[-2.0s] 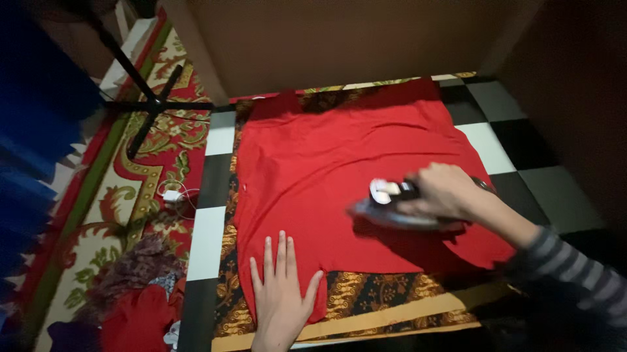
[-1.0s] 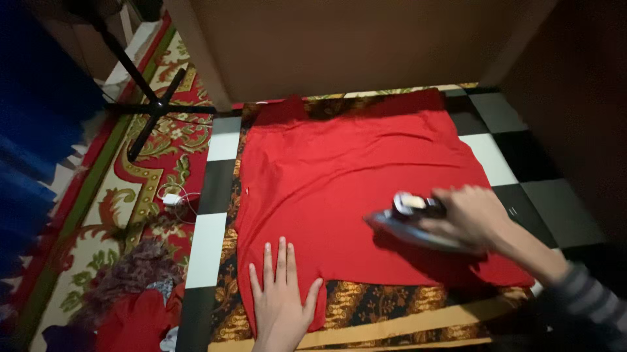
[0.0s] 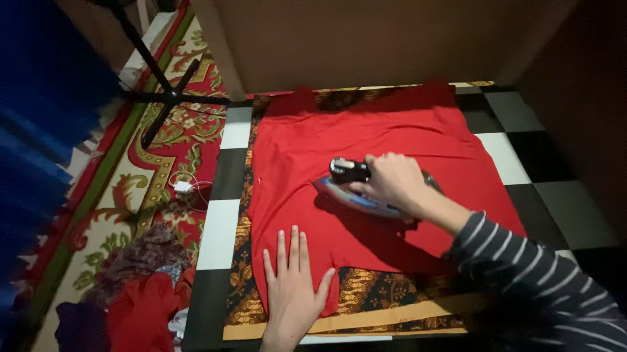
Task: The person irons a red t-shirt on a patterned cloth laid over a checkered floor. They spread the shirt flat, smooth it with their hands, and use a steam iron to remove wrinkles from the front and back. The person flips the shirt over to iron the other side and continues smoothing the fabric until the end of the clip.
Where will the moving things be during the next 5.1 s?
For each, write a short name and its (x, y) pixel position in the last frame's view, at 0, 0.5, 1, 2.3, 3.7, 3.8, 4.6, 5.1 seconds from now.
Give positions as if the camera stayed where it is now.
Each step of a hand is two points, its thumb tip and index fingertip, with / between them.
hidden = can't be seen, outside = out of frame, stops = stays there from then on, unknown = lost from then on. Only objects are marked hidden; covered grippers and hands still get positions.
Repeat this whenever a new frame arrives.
steam iron: (362, 190) (337, 226) (326, 206) (361, 231) (462, 258) (479, 260) (440, 268) (496, 248)
left hand: (331, 270)/(298, 232) (264, 191)/(248, 174) (253, 179)/(231, 164) (296, 210)/(285, 180) (352, 240)/(347, 199) stops
right hand: (354, 192)/(375, 175) (334, 230)/(349, 209) (318, 208)/(334, 188) (359, 235)/(375, 211) (477, 268)/(481, 243) (495, 269)/(498, 237) (453, 280)/(459, 241) (505, 253)/(516, 234)

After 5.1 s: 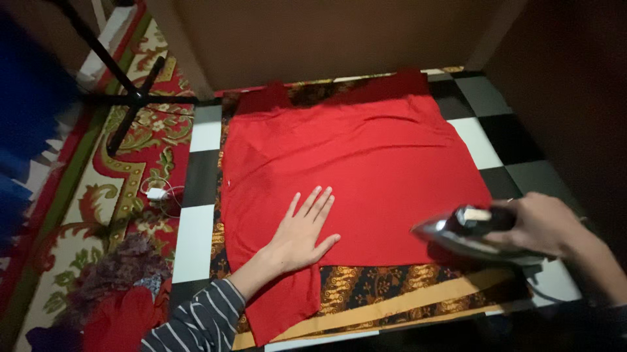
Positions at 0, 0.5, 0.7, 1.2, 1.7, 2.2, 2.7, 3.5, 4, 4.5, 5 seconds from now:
steam iron: (474, 235) (430, 196) (456, 168) (455, 227) (451, 173) (473, 200) (471, 224) (426, 156) (445, 184) (400, 162) (439, 242)
right hand: (483, 239)/(492, 219) (425, 190)/(445, 181) (442, 154)/(474, 154) (465, 228)/(468, 212) (441, 160)/(469, 164) (474, 196)/(480, 183) (474, 227)/(486, 211) (415, 141)/(441, 144) (448, 179)/(452, 164) (391, 164)/(410, 152) (455, 248)/(464, 231)

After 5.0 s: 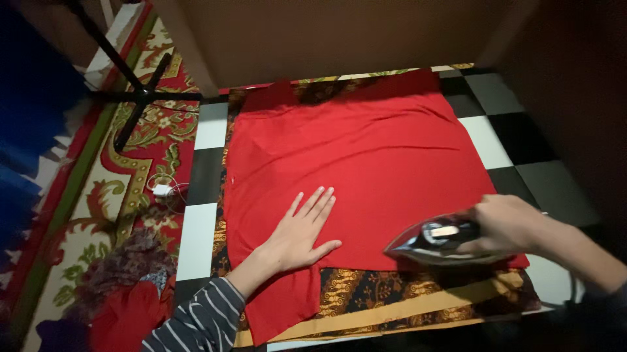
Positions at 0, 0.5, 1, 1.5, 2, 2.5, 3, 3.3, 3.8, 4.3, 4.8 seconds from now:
steam iron: (444, 243) (460, 243) (453, 239) (424, 251) (448, 177) (472, 212) (469, 181) (519, 166) (601, 186) stops
left hand: (337, 244)/(330, 197) (337, 243)/(330, 196) (337, 244)/(330, 197) (337, 241)/(330, 195) (338, 242)/(331, 195) (338, 242)/(331, 195) (338, 243)/(331, 196) (338, 243)/(331, 196) (336, 243)/(329, 197) (283, 277)/(268, 235) (244, 293)/(213, 268)
right hand: (460, 250)/(469, 233) (459, 248)/(465, 227) (455, 243)/(462, 219) (427, 251)/(431, 224) (433, 163)/(462, 166) (472, 206)/(479, 191) (458, 160)/(485, 170) (523, 149)/(536, 165) (612, 196)/(591, 197) (588, 259)/(613, 265) (519, 261)/(535, 271)

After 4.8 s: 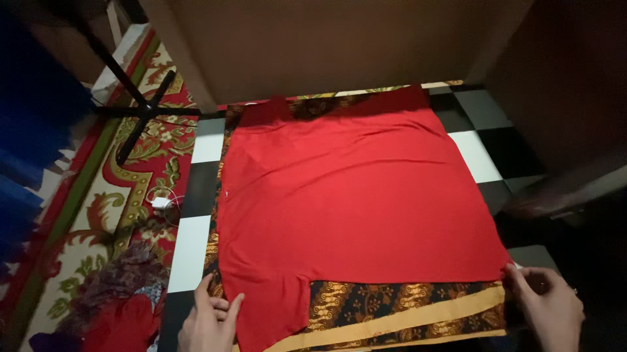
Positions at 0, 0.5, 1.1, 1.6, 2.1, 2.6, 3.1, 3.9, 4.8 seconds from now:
red t-shirt: (345, 193) (350, 171) (345, 245) stops
left hand: (235, 302)/(204, 276) (197, 212)/(190, 190) (159, 327)/(156, 296) (238, 164)/(226, 157) (259, 157)/(243, 160) (249, 139)/(243, 125) (284, 173)/(278, 149) (301, 227)/(281, 186) (273, 231)/(249, 194)
right hand: (511, 270)/(528, 280) (558, 206)/(561, 198) (565, 246)/(571, 238) (433, 166)/(433, 157) (417, 147)/(426, 135) (431, 138)/(435, 130) (394, 145)/(403, 114) (412, 236)/(422, 194) (590, 207)/(587, 196)

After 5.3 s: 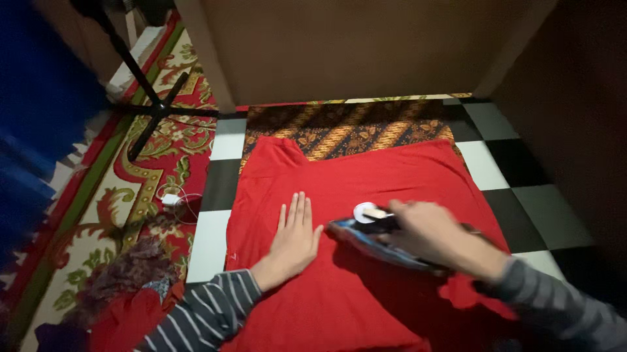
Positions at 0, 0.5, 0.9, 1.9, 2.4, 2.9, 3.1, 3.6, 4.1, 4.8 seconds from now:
steam iron: (390, 240) (403, 189) (429, 217) (409, 194) (393, 197) (410, 169) (451, 164) (393, 220) (460, 195) (345, 237)
left hand: (320, 228)/(306, 199) (325, 236)/(309, 204) (370, 225)/(354, 190) (335, 206)/(316, 171) (336, 207)/(319, 169) (335, 208)/(317, 168) (335, 208)/(317, 169) (332, 204)/(316, 169) (330, 200)/(319, 169) (319, 193)/(316, 167)
right hand: (386, 238)/(398, 212) (392, 175)/(411, 167) (421, 206)/(441, 194) (401, 186)/(411, 167) (385, 189)/(394, 172) (396, 160)/(413, 150) (433, 150)/(462, 147) (397, 225)/(392, 202) (452, 196)/(458, 181) (341, 239)/(351, 213)

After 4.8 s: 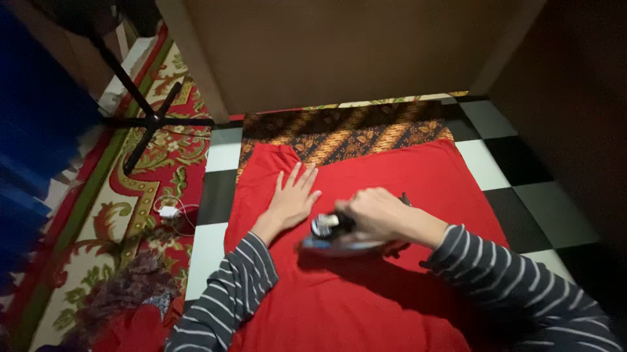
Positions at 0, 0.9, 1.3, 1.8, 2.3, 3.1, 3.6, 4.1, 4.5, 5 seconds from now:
steam iron: (345, 238) (316, 226) (371, 184) (397, 208) (319, 283) (415, 203) (409, 213) (338, 263) (434, 202) (394, 189)
left hand: (319, 195)/(315, 168) (266, 180)/(263, 159) (263, 176)/(260, 157) stops
right hand: (341, 240)/(350, 214) (305, 233)/(315, 210) (349, 177)/(367, 161) (391, 213)/(388, 189) (320, 298)/(314, 269) (408, 197)/(420, 183) (406, 217)/(405, 199) (337, 269)/(341, 245) (422, 202)/(434, 190) (381, 181)/(395, 168)

